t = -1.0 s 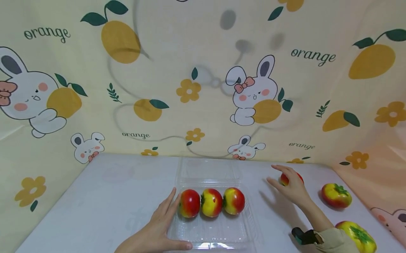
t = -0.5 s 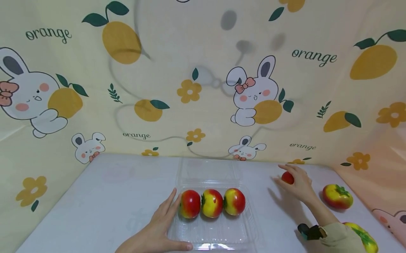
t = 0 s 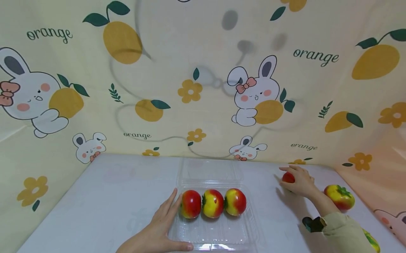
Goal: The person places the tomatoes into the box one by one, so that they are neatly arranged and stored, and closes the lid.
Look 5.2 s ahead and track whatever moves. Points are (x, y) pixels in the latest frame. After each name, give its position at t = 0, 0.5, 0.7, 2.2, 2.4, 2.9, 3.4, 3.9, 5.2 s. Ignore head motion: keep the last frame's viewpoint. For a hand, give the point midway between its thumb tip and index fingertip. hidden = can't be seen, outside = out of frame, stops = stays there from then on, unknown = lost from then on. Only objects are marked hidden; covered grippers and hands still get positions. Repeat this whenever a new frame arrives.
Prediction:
red and yellow tomato: (292, 181) (292, 181) (292, 181) (287, 174) (286, 176) (286, 180) (283, 185) (277, 188) (248, 194)
right hand: (284, 177) (287, 179) (287, 179) (285, 171) (285, 171) (285, 176) (284, 181) (277, 185) (248, 190)

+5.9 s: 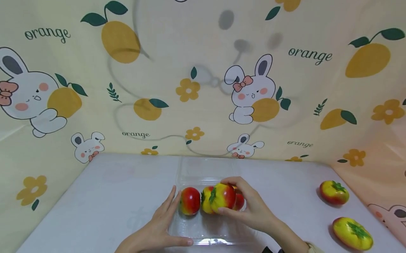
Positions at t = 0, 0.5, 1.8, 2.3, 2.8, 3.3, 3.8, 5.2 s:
red and yellow tomato: (223, 198) (211, 205) (192, 220) (191, 221) stops
right hand: (223, 195) (210, 203) (191, 215) (192, 216) (192, 218) (191, 224) (194, 220) (201, 215)

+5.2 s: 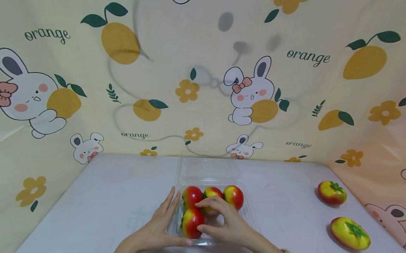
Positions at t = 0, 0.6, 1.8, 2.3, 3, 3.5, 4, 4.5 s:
right hand: (200, 216) (214, 212) (246, 201) (256, 200) (280, 198) (297, 199) (314, 201) (336, 206)

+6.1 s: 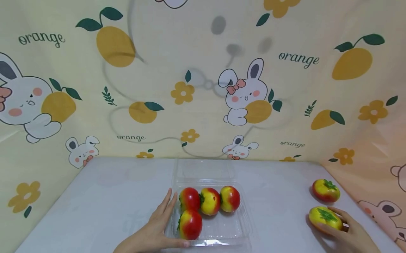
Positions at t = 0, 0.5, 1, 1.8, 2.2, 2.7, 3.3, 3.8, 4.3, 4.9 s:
red and yellow tomato: (326, 220) (306, 210) (288, 204) (262, 196) (252, 197) (243, 201) (234, 207) (226, 214) (216, 223) (211, 225)
right hand: (328, 216) (307, 204) (290, 199) (265, 193) (254, 192) (245, 196) (237, 201) (229, 210) (219, 218) (212, 221)

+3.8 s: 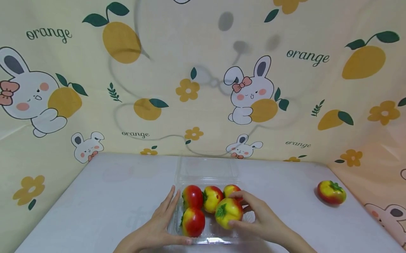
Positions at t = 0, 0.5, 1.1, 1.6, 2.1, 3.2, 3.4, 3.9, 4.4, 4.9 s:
red and yellow tomato: (229, 213) (219, 221) (214, 223) stops
right hand: (232, 209) (222, 217) (215, 220) (217, 219) (233, 207) (274, 183) (281, 181) (291, 181) (307, 179) (321, 178)

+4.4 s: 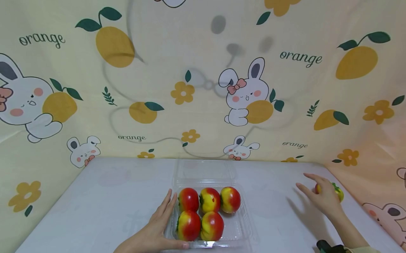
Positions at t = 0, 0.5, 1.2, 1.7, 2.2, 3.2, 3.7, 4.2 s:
red and yellow tomato: (330, 193) (330, 193) (329, 192) (326, 193) (315, 190) (289, 185) (279, 187) (266, 191)
right hand: (304, 179) (318, 179) (334, 184) (331, 188) unknown

